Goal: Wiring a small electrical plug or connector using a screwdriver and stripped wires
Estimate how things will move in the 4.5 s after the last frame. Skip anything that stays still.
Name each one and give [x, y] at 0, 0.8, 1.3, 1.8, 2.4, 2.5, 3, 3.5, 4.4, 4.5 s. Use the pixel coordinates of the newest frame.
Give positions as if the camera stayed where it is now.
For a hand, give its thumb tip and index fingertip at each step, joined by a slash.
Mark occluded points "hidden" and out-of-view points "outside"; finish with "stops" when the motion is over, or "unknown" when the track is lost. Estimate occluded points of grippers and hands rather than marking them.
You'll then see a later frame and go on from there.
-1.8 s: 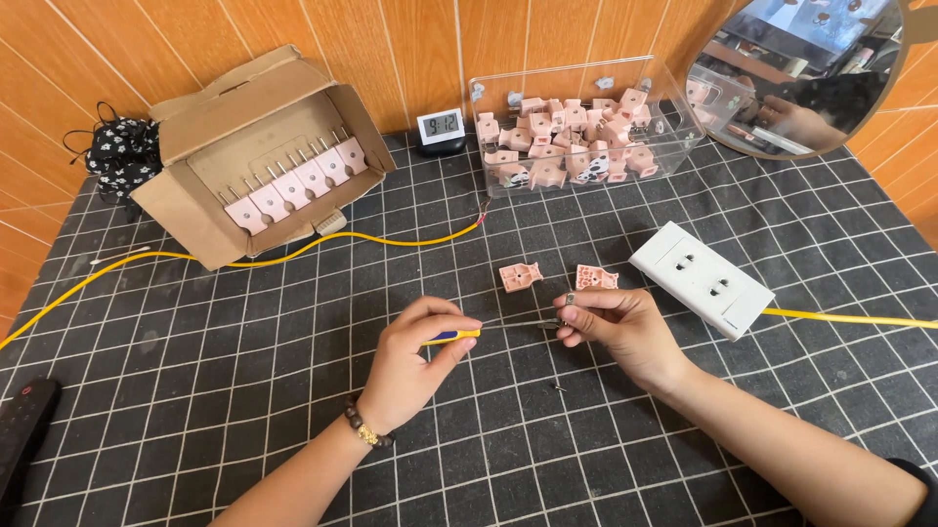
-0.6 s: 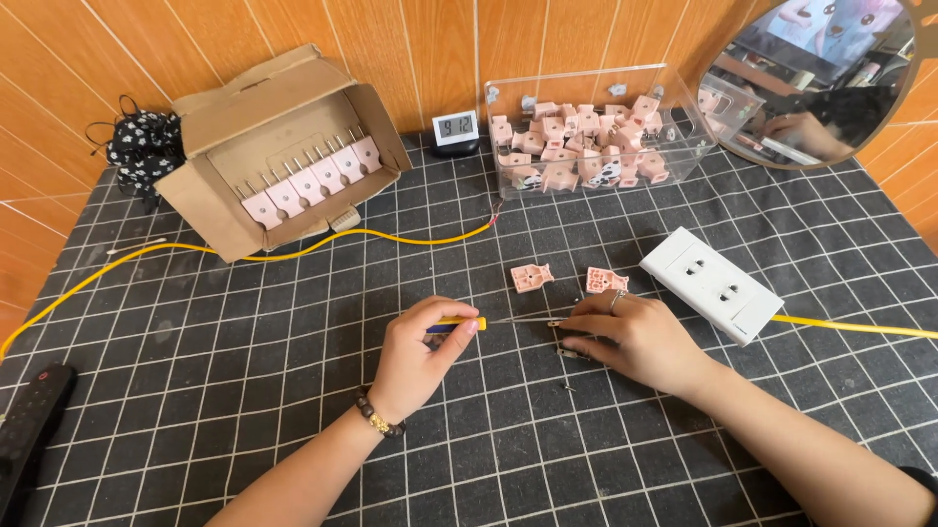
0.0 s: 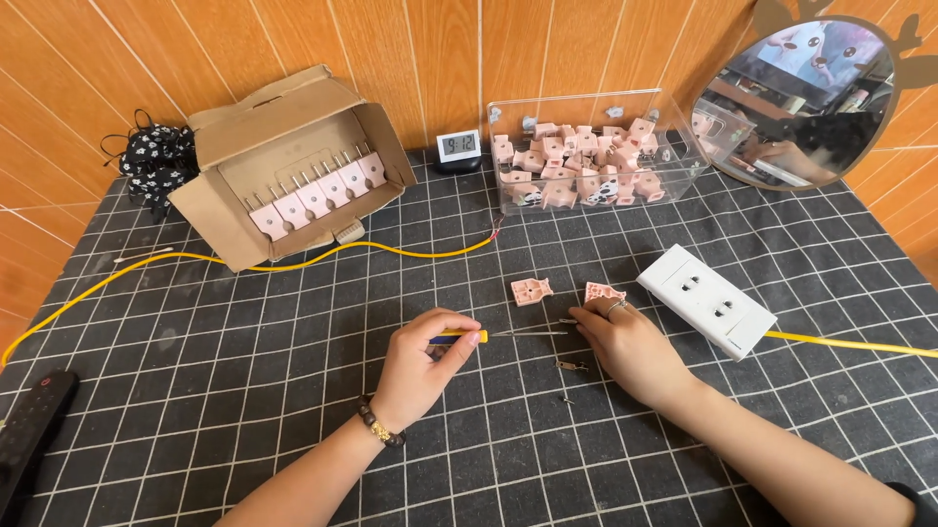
metal plug pin: [569, 321] [589, 316] [584, 311] [588, 312] [587, 319] [586, 319] [578, 322] stops
left hand: [477, 333]/[481, 328] [476, 334]/[478, 317] [478, 335]/[482, 318] [487, 347]/[491, 334] [490, 352]/[497, 343] [490, 353]/[497, 343] [478, 342]/[495, 345] [473, 333]/[493, 343] [485, 343]/[494, 348] [490, 349]/[498, 329]
right hand: [584, 328]/[575, 320] [597, 308]/[585, 307] [592, 309]/[578, 302] [593, 309]/[580, 298] [593, 323]/[584, 315] [592, 323]/[581, 316] [577, 333]/[575, 330] [578, 332]/[575, 332] [578, 327]/[576, 327] [581, 326]/[577, 323]

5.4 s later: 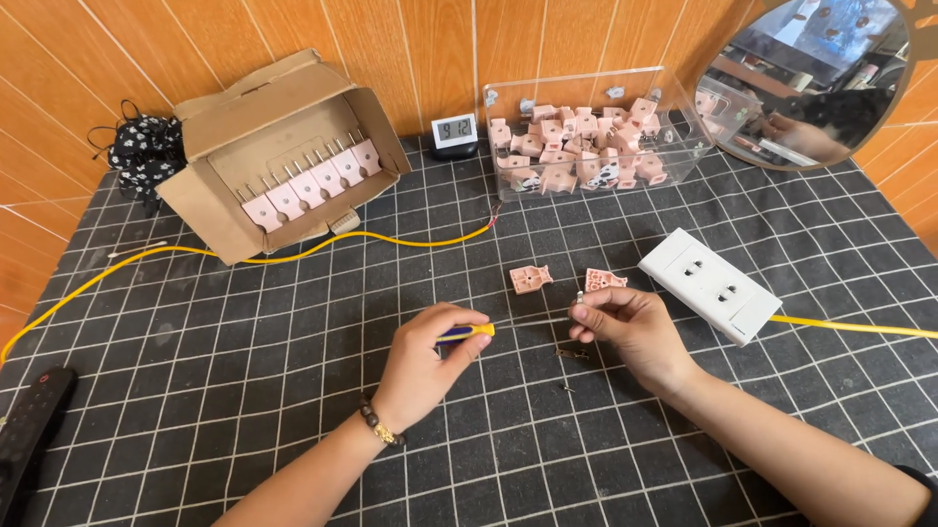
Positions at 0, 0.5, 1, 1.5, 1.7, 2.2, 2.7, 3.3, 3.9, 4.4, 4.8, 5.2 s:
yellow and blue screwdriver: [488, 329] [447, 312] stops
yellow cable with stripped wire ends: [243, 261] [243, 261] [248, 263] [282, 334] [287, 345] [281, 333] [290, 334] [288, 335] [291, 338] [285, 341] [281, 348] [279, 347]
left hand: [484, 334]/[489, 319] [447, 320]/[443, 301] [434, 255]/[444, 244] [486, 335]/[503, 316] [491, 359]/[504, 342] [498, 356]/[509, 338] [500, 362]/[513, 349] [502, 370]/[515, 359] [501, 371]/[514, 359] [503, 374]/[516, 360] [506, 383]/[516, 368] [450, 326]/[452, 303]

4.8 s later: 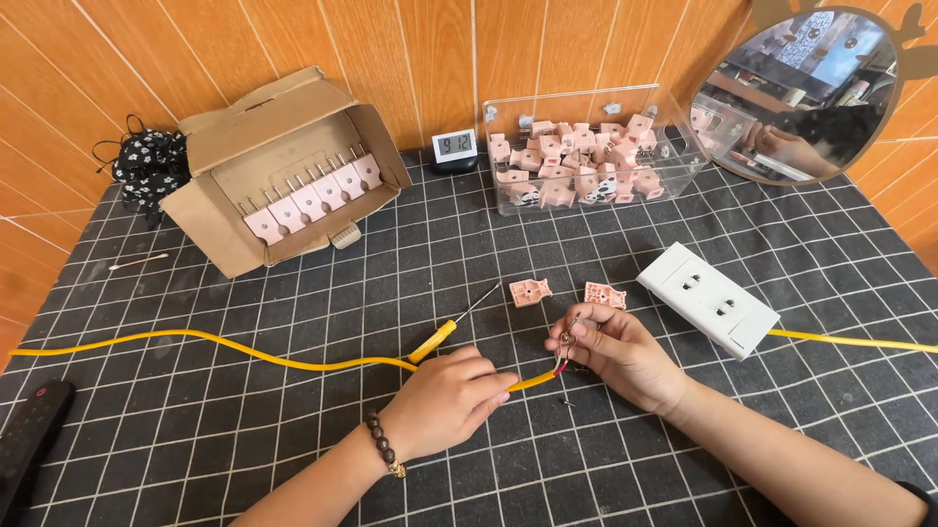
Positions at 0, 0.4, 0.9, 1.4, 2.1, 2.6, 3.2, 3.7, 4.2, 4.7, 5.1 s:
yellow and blue screwdriver: [450, 325] [450, 325] [470, 317] [480, 345] [491, 344] [491, 349] [489, 352] [489, 347] [496, 341] [486, 393] [480, 389]
metal plug pin: [570, 331] [572, 327] [577, 314] [574, 321] [570, 324] [567, 328] [566, 325] [566, 323] [569, 321] [569, 321] [555, 303]
left hand: [506, 396]/[515, 381] [450, 339]/[452, 316] [465, 333]/[470, 301] [474, 346]/[485, 339] [480, 365]/[500, 365] [488, 368]/[492, 348] [487, 363]/[490, 347] [481, 360]/[490, 346] [475, 354]/[493, 336] [496, 381]/[495, 373] [496, 373]/[493, 369]
right hand: [575, 329]/[569, 329] [572, 323]/[567, 320] [583, 305]/[578, 303] [580, 314]/[575, 310] [576, 323]/[574, 318] [572, 326]/[569, 321] [572, 326]/[567, 317] [571, 326]/[566, 316] [572, 323]/[566, 312] [575, 318]/[570, 317] [567, 363]/[565, 332]

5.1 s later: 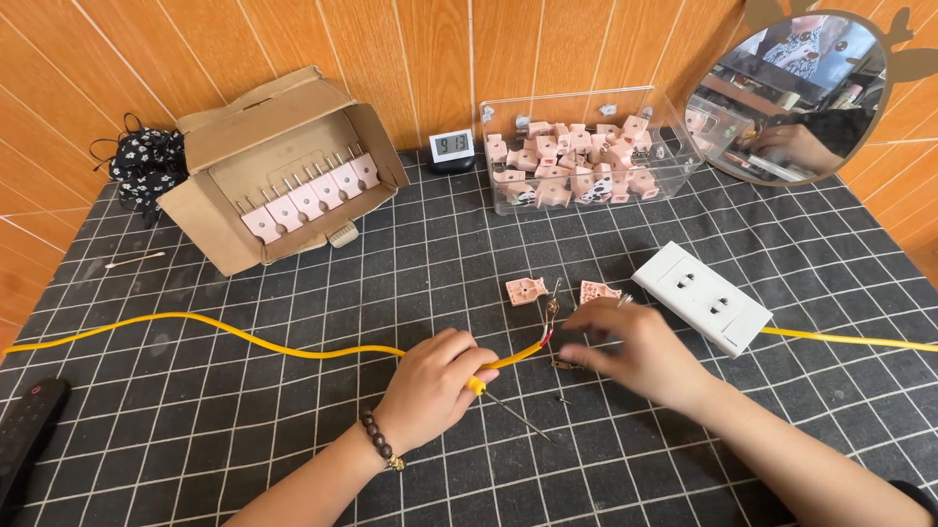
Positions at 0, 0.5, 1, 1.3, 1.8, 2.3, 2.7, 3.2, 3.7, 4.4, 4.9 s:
yellow and blue screwdriver: [478, 385] [476, 386] [476, 392] [479, 391] [475, 373] [491, 411] [524, 423] [488, 380] [491, 390] [508, 348] [517, 350]
yellow cable with stripped wire ends: [277, 348] [276, 348] [276, 352] [280, 352] [272, 344] [272, 341] [278, 344] [263, 317] stops
metal plug pin: [566, 365] [565, 357] [567, 316] [570, 319] [578, 335] [572, 345] [573, 340] [573, 345] [583, 345] [597, 345] [573, 347]
metal plug pin: [553, 302] [552, 301] [555, 306] [556, 306] [538, 310] [542, 315] [543, 319] [527, 282] stops
pink plug shell half: [525, 290] [525, 290] [525, 290] [525, 290] [525, 290] [525, 290] [525, 290] [512, 273] stops
left hand: [494, 371]/[491, 367] [492, 371]/[489, 368] [496, 375]/[490, 375] [496, 378]/[491, 375] [481, 365]/[482, 349] [511, 379]/[509, 373] [537, 383]/[531, 383] [475, 351]/[495, 340] [510, 360]/[515, 356] [506, 361]/[505, 347] [521, 369]/[525, 352]
right hand: [564, 361]/[562, 330] [568, 362]/[568, 360] [582, 324]/[566, 305] [580, 333]/[567, 302] [593, 354]/[576, 348] [572, 355]/[566, 350] [579, 358]/[560, 333] [580, 358]/[562, 338] [582, 352]/[575, 348] [602, 356]/[590, 334] [573, 362]/[566, 343]

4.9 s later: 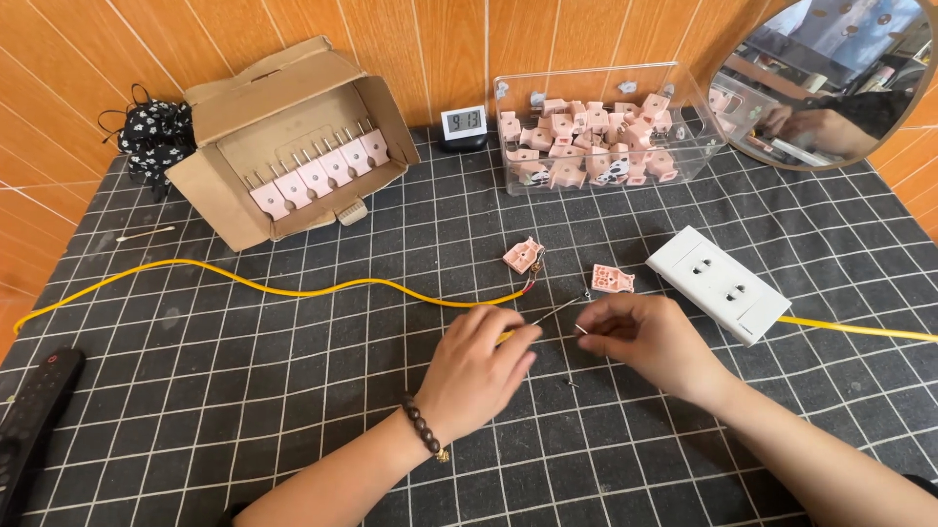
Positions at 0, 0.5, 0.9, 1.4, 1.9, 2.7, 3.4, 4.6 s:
metal plug pin: [583, 331] [559, 349] [578, 317] [585, 310] [573, 327] [570, 332] [555, 353] [551, 353]
tiny terminal screw: hidden [552, 357] [501, 391] [511, 369] [523, 344] [524, 333] [543, 351] [544, 353]
left hand: [529, 351]/[534, 334] [544, 364]/[547, 356] [493, 396]/[497, 393] [520, 395]/[517, 394] [517, 331]/[527, 321] [521, 333]/[525, 319] [542, 362]/[542, 352] [542, 361]/[546, 351]
right hand: [583, 346]/[576, 327] [568, 363]/[560, 343] [590, 324]/[578, 310] [595, 312]/[577, 303] [579, 320]/[564, 316] [575, 332]/[559, 326] [567, 357]/[559, 356] [557, 361]/[557, 353]

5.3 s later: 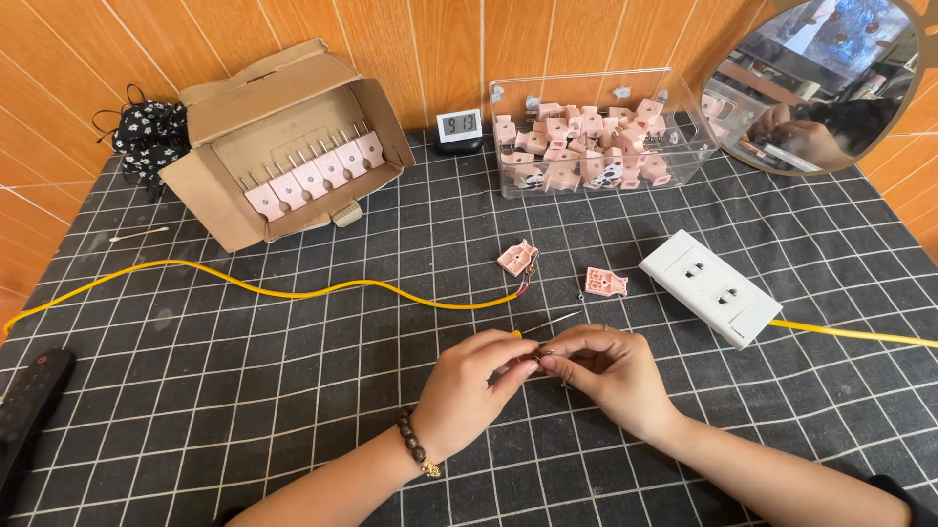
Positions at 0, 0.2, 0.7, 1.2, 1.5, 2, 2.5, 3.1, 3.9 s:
metal plug pin: [541, 356] [543, 350] [546, 347] [540, 353] [542, 348] [542, 349] [540, 353] [544, 348] [578, 308]
tiny terminal screw: [535, 354] [537, 352] [537, 352] [533, 354] [534, 354] [534, 352] [535, 354] [538, 357] [573, 314]
left hand: [532, 366]/[536, 347] [533, 365]/[537, 354] [533, 365]/[538, 350] [524, 359]/[536, 349] [527, 360]/[534, 348] [527, 357]/[535, 345] [530, 363]/[534, 351] [526, 358]/[540, 353] [496, 354]/[511, 327]
right hand: [547, 366]/[543, 357] [547, 363]/[544, 355] [547, 356]/[543, 352] [542, 358]/[539, 349] [545, 354]/[540, 345] [544, 353]/[540, 344] [544, 361]/[540, 350] [541, 348]/[533, 349] [585, 306]/[578, 305]

